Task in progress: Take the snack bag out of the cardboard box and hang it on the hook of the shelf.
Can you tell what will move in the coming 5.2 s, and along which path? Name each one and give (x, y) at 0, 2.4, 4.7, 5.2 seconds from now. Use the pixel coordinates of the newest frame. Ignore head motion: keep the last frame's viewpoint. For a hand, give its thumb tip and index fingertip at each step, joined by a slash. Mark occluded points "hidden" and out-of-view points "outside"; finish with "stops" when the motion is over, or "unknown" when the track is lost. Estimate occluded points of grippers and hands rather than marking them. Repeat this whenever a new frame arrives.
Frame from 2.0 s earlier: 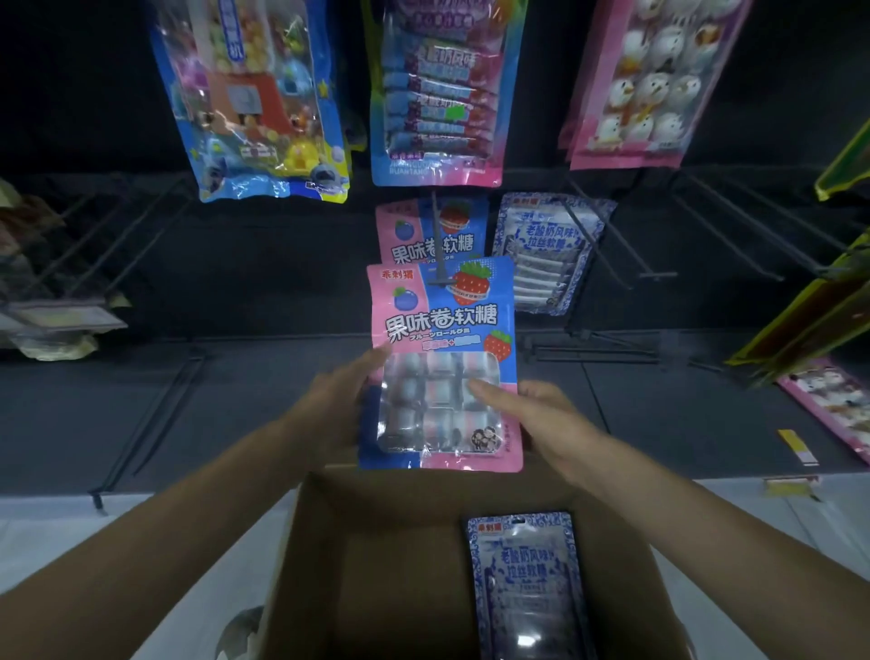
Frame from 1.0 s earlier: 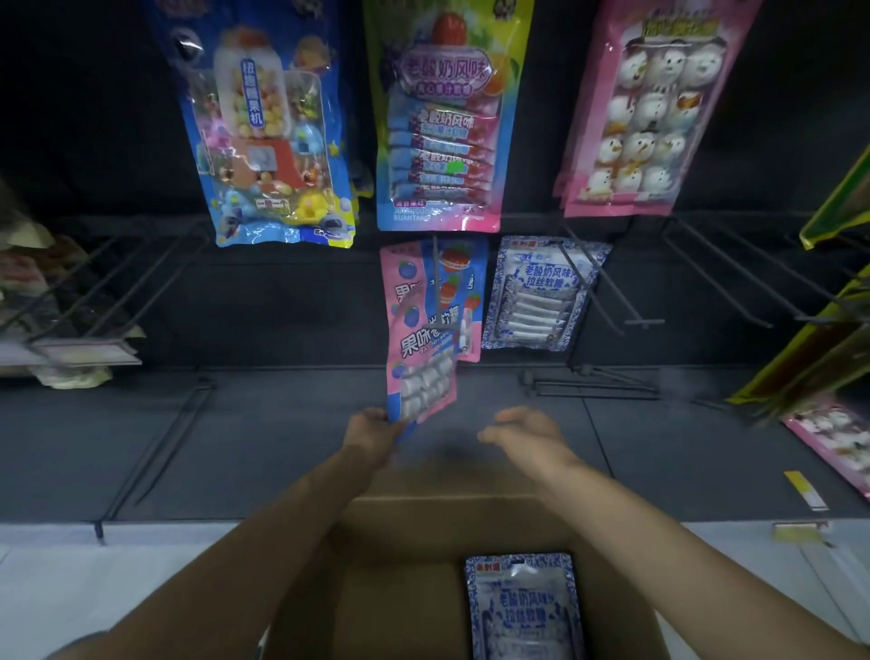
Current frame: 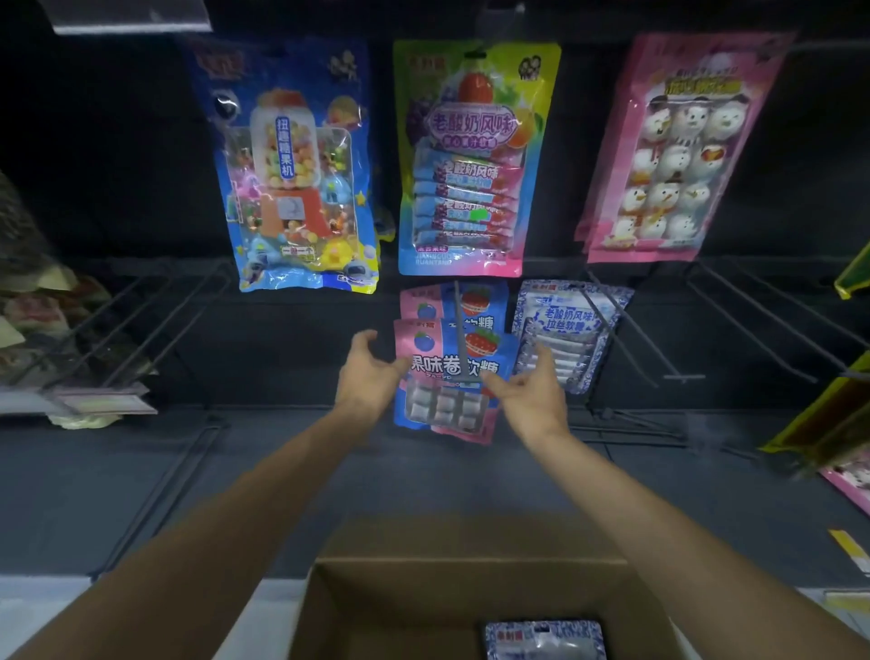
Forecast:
pink and blue fruit roll candy bag: (451, 378) (450, 345) (452, 354) (452, 354)
open cardboard box: (476, 612) (476, 612) outside outside
left hand: (409, 357)/(379, 335) (445, 363)/(418, 343) outside outside
right hand: (481, 368)/(533, 343) (455, 390)/(489, 353) outside outside

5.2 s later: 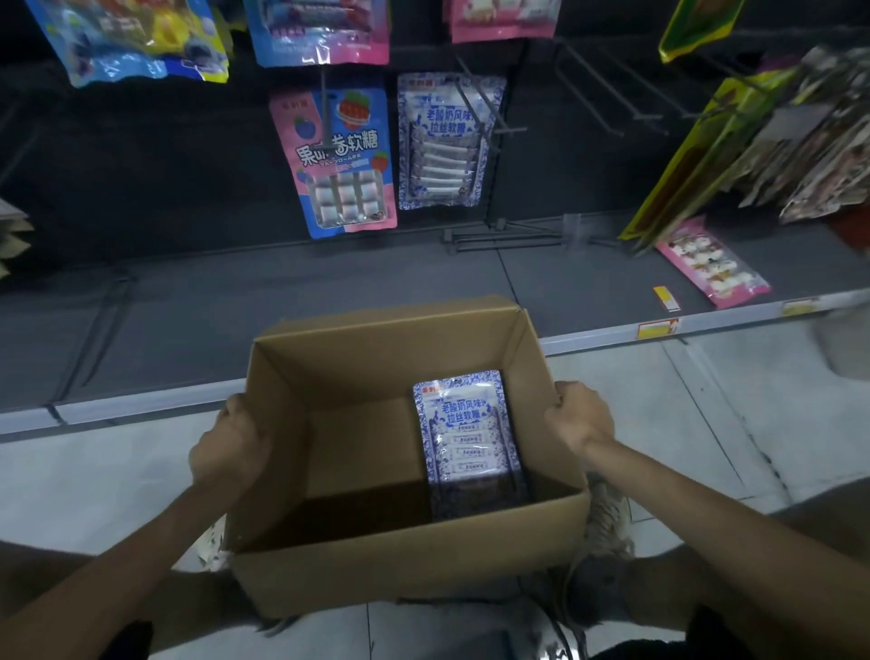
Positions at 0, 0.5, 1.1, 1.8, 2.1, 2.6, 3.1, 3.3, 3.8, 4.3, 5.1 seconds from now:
open cardboard box: (405, 456) (436, 455) (438, 457) (460, 453) (452, 455) (448, 434) stops
blue and white yogurt candy bag: (469, 444) (469, 444) (469, 444) (498, 437) (506, 418) (487, 393) (471, 307) (483, 276) (501, 228) (511, 247) (482, 244)
left hand: (252, 429)/(235, 428) (311, 424)/(291, 401) (316, 425)/(295, 399) (318, 422)/(291, 397) (311, 431)/(290, 402) (368, 388)/(349, 378) (459, 341)/(459, 305) (445, 298)/(444, 280) (460, 260)/(462, 248) (469, 229)/(463, 230) (452, 181)/(439, 220)
right hand: (554, 414)/(546, 411) (581, 436)/(590, 378) (560, 461)/(535, 422) (470, 454)/(459, 446) (499, 434)/(485, 427) (535, 400)/(514, 390) (516, 309)/(482, 292) (479, 265)/(464, 264) (529, 213)/(613, 156) (535, 216)/(535, 208) (508, 213)/(503, 226)

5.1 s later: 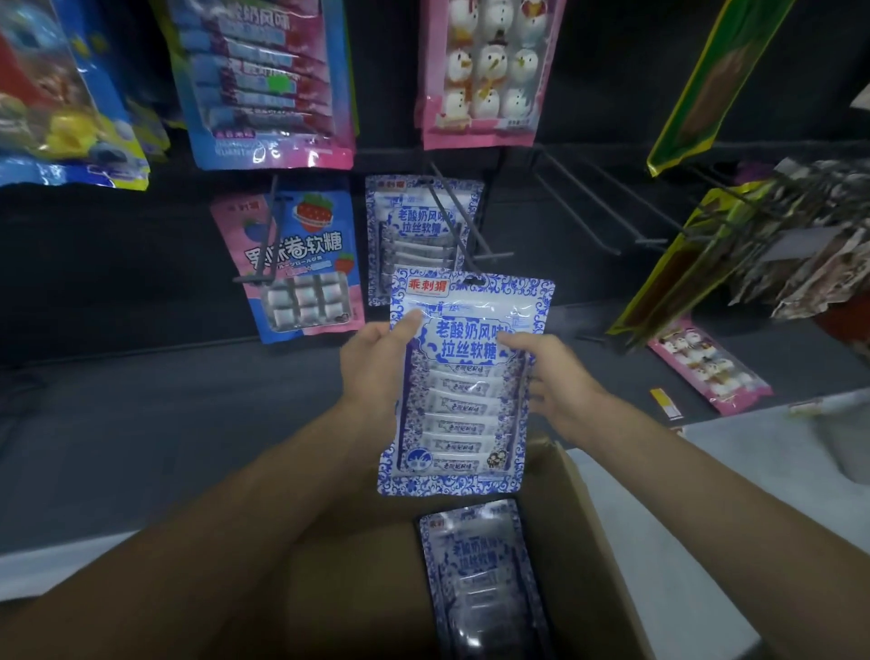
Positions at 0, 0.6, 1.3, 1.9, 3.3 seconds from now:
blue and white yogurt candy bag: (462, 384) (472, 384) (472, 378) (476, 379) (447, 306)
left hand: (424, 306)/(410, 342) (431, 308)/(418, 333) (420, 298)/(412, 333) (439, 348)/(431, 367) (411, 339)/(384, 305)
right hand: (492, 338)/(486, 348) (504, 337)/(498, 340) (504, 324)/(502, 331) (501, 314)/(509, 329) (470, 326)/(499, 277)

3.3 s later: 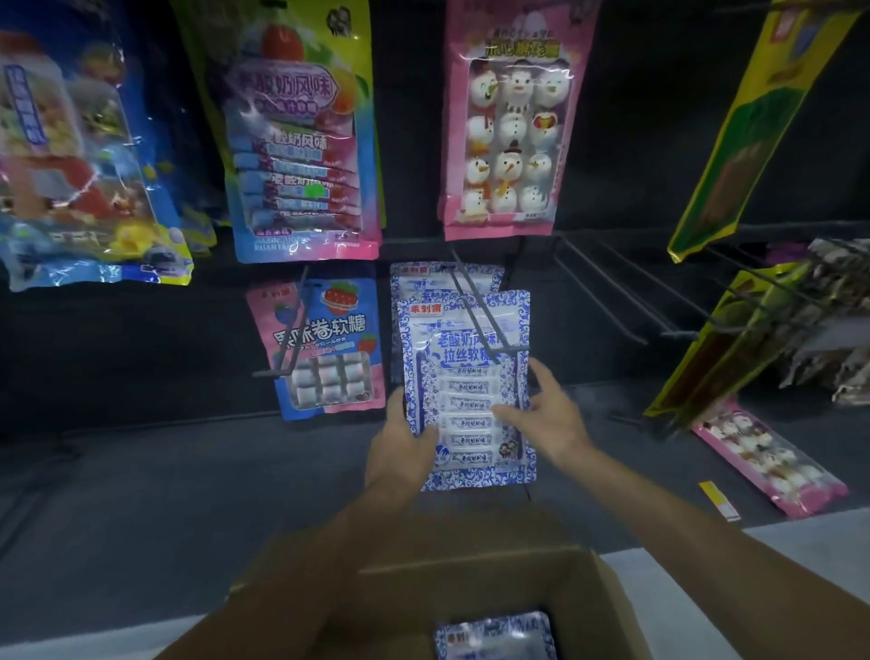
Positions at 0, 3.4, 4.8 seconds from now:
blue and white yogurt candy bag: (468, 389) (445, 326) (443, 326)
blue and white yogurt candy bag: (495, 640) hidden outside
left hand: (430, 423)/(404, 386) (447, 371)/(395, 372) outside
right hand: (491, 411)/(521, 358) (465, 361)/(497, 333) outside

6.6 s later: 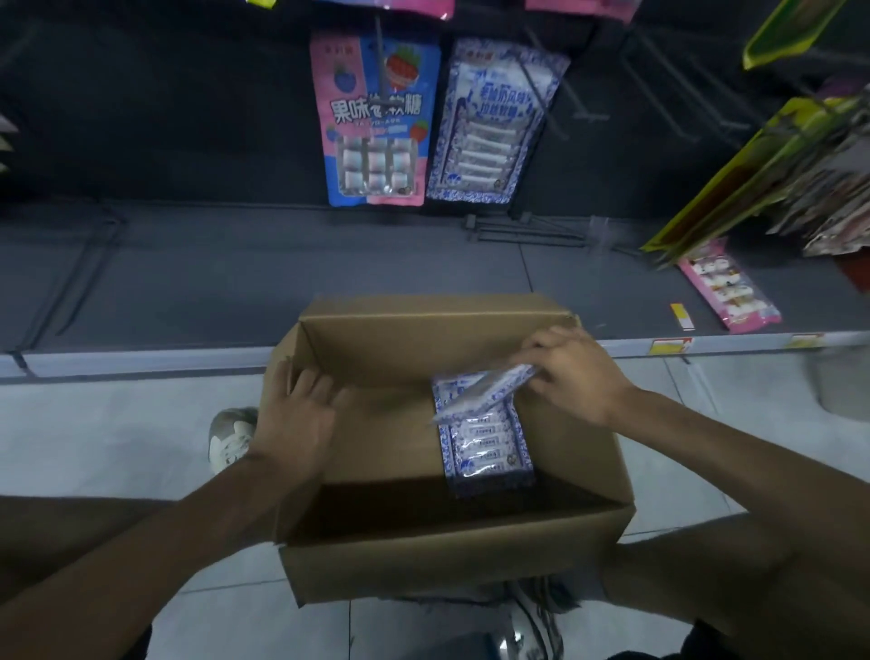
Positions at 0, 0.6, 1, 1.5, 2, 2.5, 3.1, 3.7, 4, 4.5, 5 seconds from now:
blue and white yogurt candy bag: (485, 392) (492, 319) (516, 311) (503, 244) (549, 242) (570, 266) (527, 293) (549, 262) (552, 244) (547, 225) (543, 229)
left hand: (333, 431)/(343, 388) (467, 337)/(471, 272) (482, 317)/(466, 307) (474, 267)/(467, 254) (489, 303)/(499, 275) (546, 346)/(537, 262) (507, 298)/(505, 295) (528, 166)/(528, 196) (537, 138)/(527, 167) (536, 122)/(509, 154) (533, 126)/(509, 157)
right hand: (529, 380)/(508, 362) (522, 314)/(527, 292) (551, 293)/(564, 190) (542, 266)/(574, 223) (542, 214)/(530, 236) (543, 293)/(554, 265) (595, 200)/(592, 206) (602, 190)/(589, 196) (604, 187)/(590, 194) (595, 169)/(586, 178) (590, 172)/(580, 180)

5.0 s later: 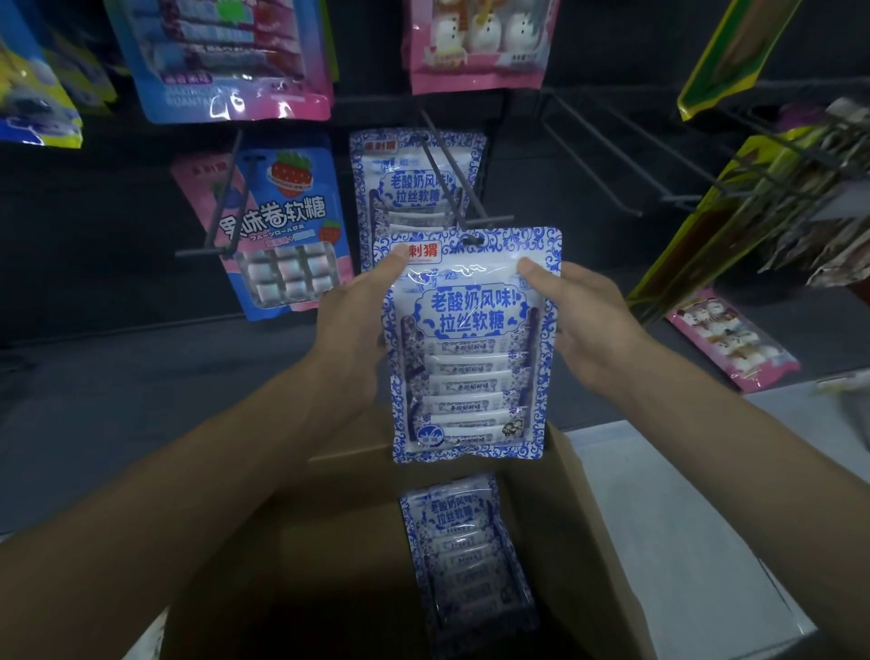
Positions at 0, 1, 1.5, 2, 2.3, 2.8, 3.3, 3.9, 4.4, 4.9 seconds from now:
blue and white yogurt candy bag: (470, 344) (477, 367) (474, 351) (453, 292) (442, 263) (430, 245) (421, 222) (420, 211) (424, 218) (417, 210)
left hand: (419, 237)/(414, 263) (462, 341)/(438, 355) (457, 350)/(419, 347) (418, 306)/(367, 265) (414, 284)/(371, 246) (399, 268)/(372, 268) (388, 223)/(352, 201) (394, 216)/(352, 190) (393, 235)/(363, 230) (397, 231)/(375, 243)
right hand: (517, 267)/(511, 273) (509, 296)/(511, 315) (502, 361)/(525, 370) (488, 297)/(513, 285) (470, 272)/(492, 259) (451, 265)/(472, 256) (433, 216)/(478, 172) (429, 238)/(458, 158) (443, 259)/(487, 206) (439, 219)/(470, 213)

